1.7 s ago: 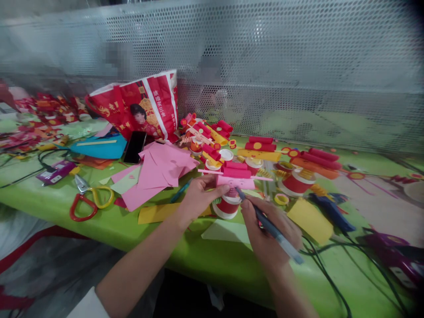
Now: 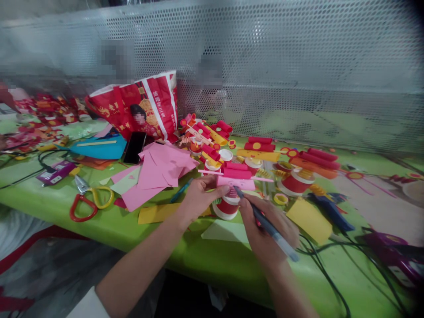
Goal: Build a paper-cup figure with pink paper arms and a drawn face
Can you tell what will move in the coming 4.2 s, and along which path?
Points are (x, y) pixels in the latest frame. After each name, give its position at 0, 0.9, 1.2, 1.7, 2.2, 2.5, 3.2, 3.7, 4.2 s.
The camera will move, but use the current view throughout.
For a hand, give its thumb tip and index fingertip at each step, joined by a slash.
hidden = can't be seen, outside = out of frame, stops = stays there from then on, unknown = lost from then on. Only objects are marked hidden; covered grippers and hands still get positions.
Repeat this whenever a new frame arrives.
blue-grey pen: (266, 223) (267, 224) (267, 224) (266, 224) (277, 231) (275, 231) (274, 228) stops
right hand: (242, 200)/(246, 196) (243, 201)/(246, 197) (243, 201)/(246, 197) (242, 201)/(245, 197) (250, 203)/(254, 202) (250, 206)/(252, 199) (248, 202)/(250, 199) stops

